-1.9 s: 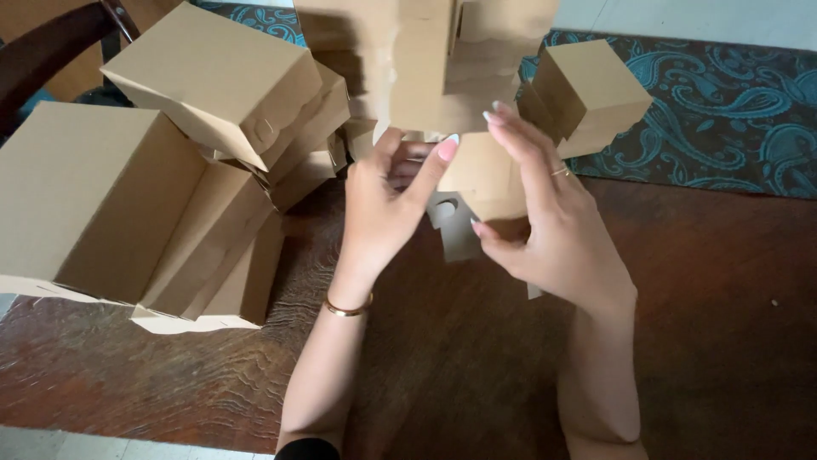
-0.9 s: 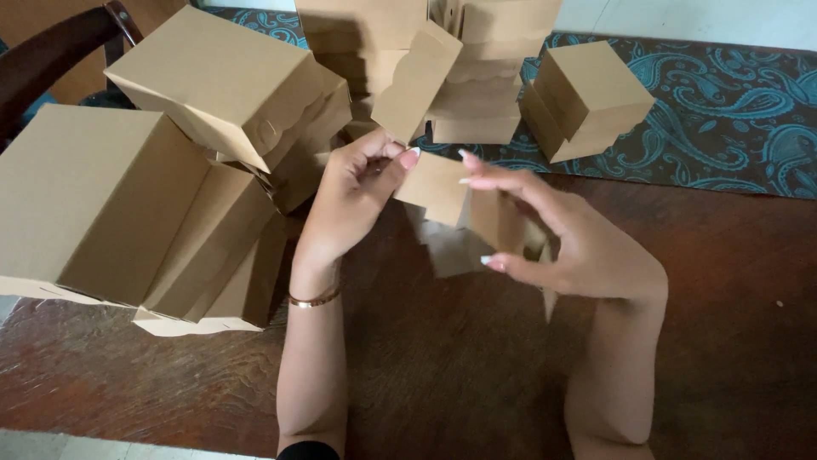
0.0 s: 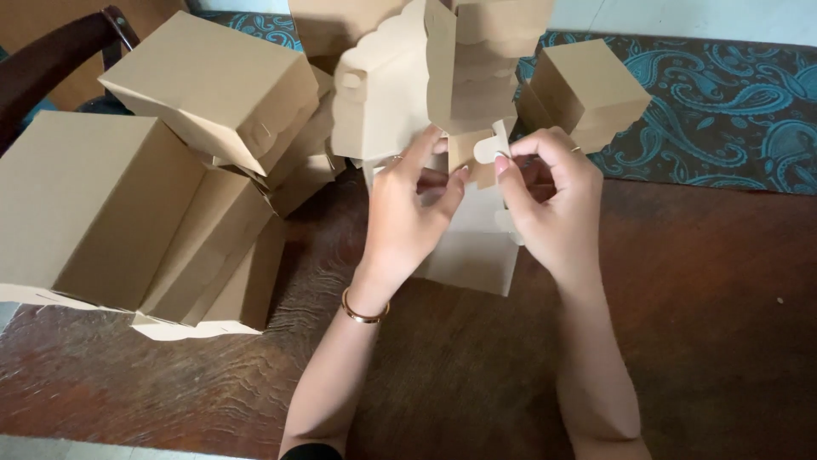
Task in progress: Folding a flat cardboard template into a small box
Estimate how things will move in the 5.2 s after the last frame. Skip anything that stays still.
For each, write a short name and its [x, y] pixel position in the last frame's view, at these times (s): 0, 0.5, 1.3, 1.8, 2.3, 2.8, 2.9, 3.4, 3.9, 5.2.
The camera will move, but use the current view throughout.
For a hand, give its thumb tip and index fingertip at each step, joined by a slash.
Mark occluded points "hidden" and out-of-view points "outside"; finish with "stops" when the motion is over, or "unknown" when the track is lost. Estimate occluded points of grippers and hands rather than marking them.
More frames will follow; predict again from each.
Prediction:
brown cardboard box template with scalloped lid: [447, 164] [437, 153] [439, 149] [443, 149] [449, 166] [452, 173] [453, 173] [450, 172] [445, 165] [445, 164]
left hand: [456, 173]/[443, 119] [461, 176]/[446, 127] [461, 179]/[449, 124] [462, 175]/[448, 120] [439, 188]/[471, 123] [476, 182]/[474, 123] [476, 183]/[475, 123] [477, 178]/[476, 120] [482, 179]/[480, 120] [483, 178]/[484, 119]
right hand: [504, 160]/[506, 163] [482, 169]/[484, 172] [479, 170]/[481, 171] [478, 160]/[493, 159] [494, 155]/[510, 143] [501, 154]/[500, 121] [501, 156]/[497, 123] [509, 150]/[511, 160] [489, 161]/[508, 145] [495, 159]/[509, 149]

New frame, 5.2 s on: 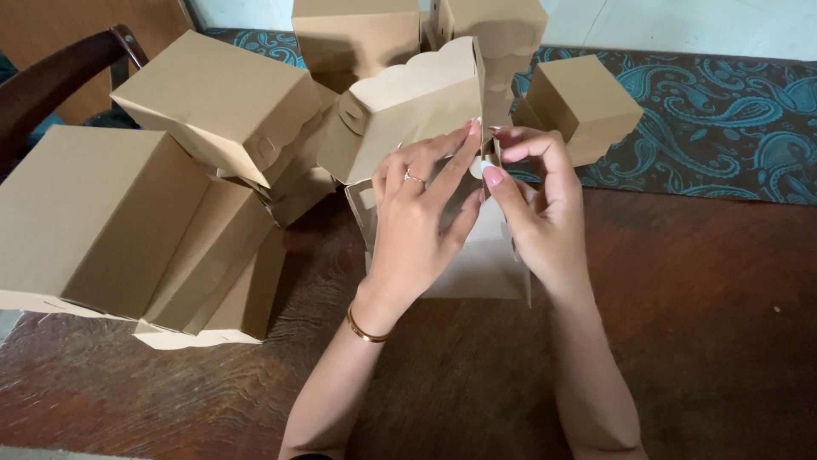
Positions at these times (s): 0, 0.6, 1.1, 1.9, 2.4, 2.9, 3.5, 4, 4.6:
brown cardboard box template with scalloped lid: [442, 176] [437, 175] [436, 173] [515, 140] [570, 138] [469, 164] [456, 217] [454, 211] [450, 230]
left hand: [479, 189]/[479, 133] [476, 191]/[476, 133] [479, 191]/[478, 134] [407, 152]/[386, 103] [443, 224]/[429, 129] [374, 151]/[391, 105] [409, 172]/[433, 158] [447, 172]/[451, 142] [455, 174]/[452, 146]
right hand: [490, 171]/[503, 161] [493, 168]/[505, 161] [483, 175]/[499, 166] [603, 133]/[624, 135] [659, 138]/[673, 134] [612, 130]/[617, 151] [518, 173]/[510, 164] [517, 170]/[512, 161] [503, 166]/[511, 165]

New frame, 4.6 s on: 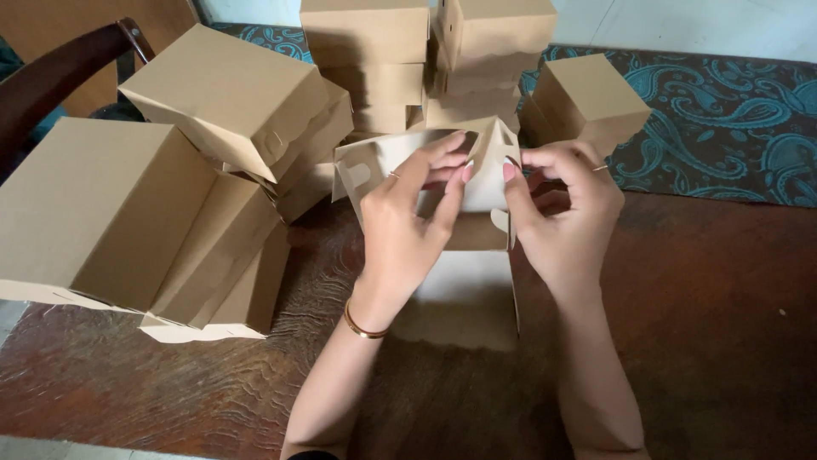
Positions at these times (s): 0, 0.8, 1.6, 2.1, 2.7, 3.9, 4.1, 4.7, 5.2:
brown cardboard box template with scalloped lid: [457, 227] [460, 219] [469, 226] [466, 224] [444, 214] [474, 202] [480, 199] [478, 223] [481, 248]
left hand: [463, 172]/[461, 143] [467, 174]/[471, 140] [476, 179]/[473, 143] [478, 180]/[477, 145] [485, 188]/[501, 151] [458, 167]/[406, 112] [499, 209]/[457, 125] [474, 219]/[485, 169] [451, 206]/[483, 168]
right hand: [512, 164]/[520, 163] [506, 164]/[502, 171] [514, 163]/[509, 172] [507, 163]/[522, 172] [496, 167]/[538, 124] [552, 145]/[539, 152] [517, 168]/[509, 194] [566, 135]/[542, 172] [572, 136]/[571, 187]

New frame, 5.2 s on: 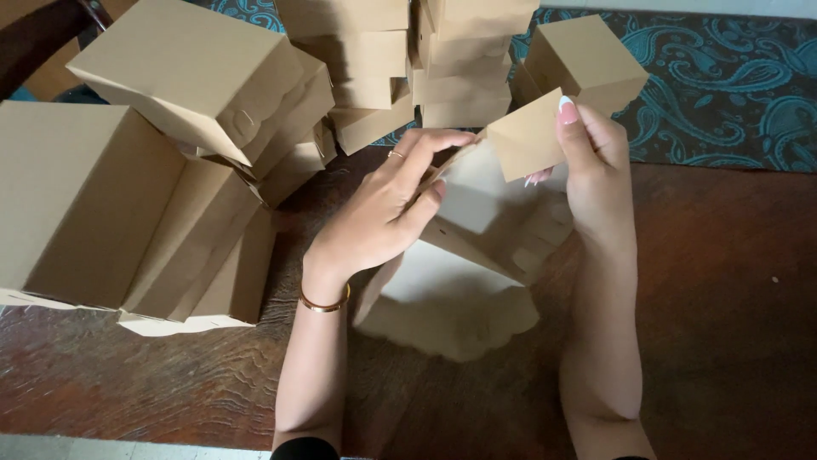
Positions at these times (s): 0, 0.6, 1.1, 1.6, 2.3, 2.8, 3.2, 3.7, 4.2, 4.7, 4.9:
brown cardboard box template with scalloped lid: [470, 227] [476, 191] [471, 176] [471, 175] [464, 180] [469, 181] [475, 173] [452, 168] [420, 156] [430, 165] [438, 170]
left hand: [437, 184]/[470, 142] [447, 137]/[448, 142] [449, 138]/[463, 140] [462, 142]/[469, 129] [454, 141]/[463, 130] [470, 146]/[445, 117] [486, 167]/[429, 72] [364, 111]/[333, 52] [281, 90]/[282, 92] [316, 102]/[301, 90] [322, 100]/[308, 72]
right hand: [564, 103]/[564, 159] [477, 147]/[471, 143] [492, 140]/[486, 116] [493, 144]/[490, 115] [496, 142]/[495, 113] [488, 154]/[477, 130] [516, 141]/[493, 122] [642, 102]/[623, 86] [526, 198]/[523, 100] [502, 227]/[504, 102] [508, 232]/[515, 102]

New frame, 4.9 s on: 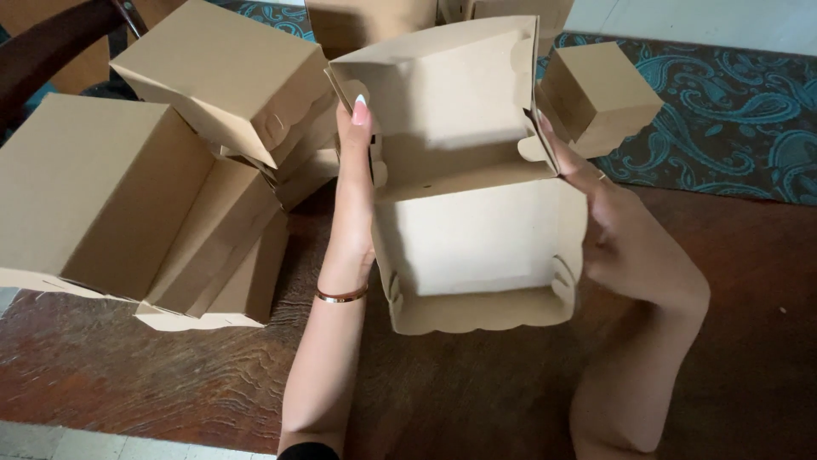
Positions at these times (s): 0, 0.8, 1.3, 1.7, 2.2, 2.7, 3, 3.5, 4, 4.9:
brown cardboard box template with scalloped lid: [462, 181] [479, 171] [510, 168] [505, 174] [524, 171] [473, 196] [455, 225] [479, 243] [476, 279] [486, 301]
left hand: [357, 108]/[339, 81] [385, 141]/[350, 97] [455, 151]/[405, 74] [408, 160]/[395, 79] [469, 169]/[423, 84] [424, 189]/[418, 128] [439, 213]/[465, 150] [454, 238]/[429, 201] [413, 229]/[413, 259] [401, 289]/[421, 251]
right hand: [528, 246]/[542, 120] [628, 147]/[631, 105] [590, 148]/[587, 164] [579, 145]/[574, 159] [615, 146]/[613, 149] [515, 172]/[560, 79] [508, 189]/[472, 172] [545, 235]/[547, 206] [542, 248]/[538, 253] [549, 302]/[529, 258]

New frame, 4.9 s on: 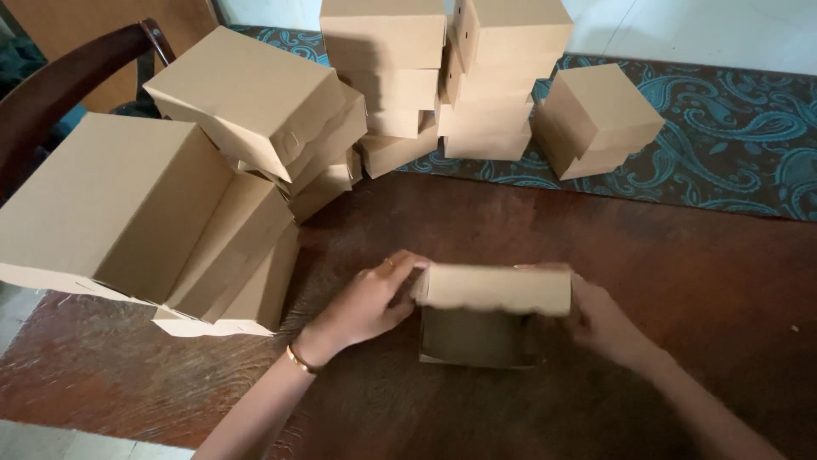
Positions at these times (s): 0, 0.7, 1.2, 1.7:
brown cardboard box template with scalloped lid: [490, 313] [483, 334] [486, 338] [485, 327]
left hand: [407, 300]/[427, 263] [402, 320]/[433, 295] [439, 378]/[450, 308] [437, 362]/[447, 301]
right hand: [554, 315]/[533, 272] [541, 361]/[530, 308] [528, 376]/[526, 307] [530, 362]/[527, 298]

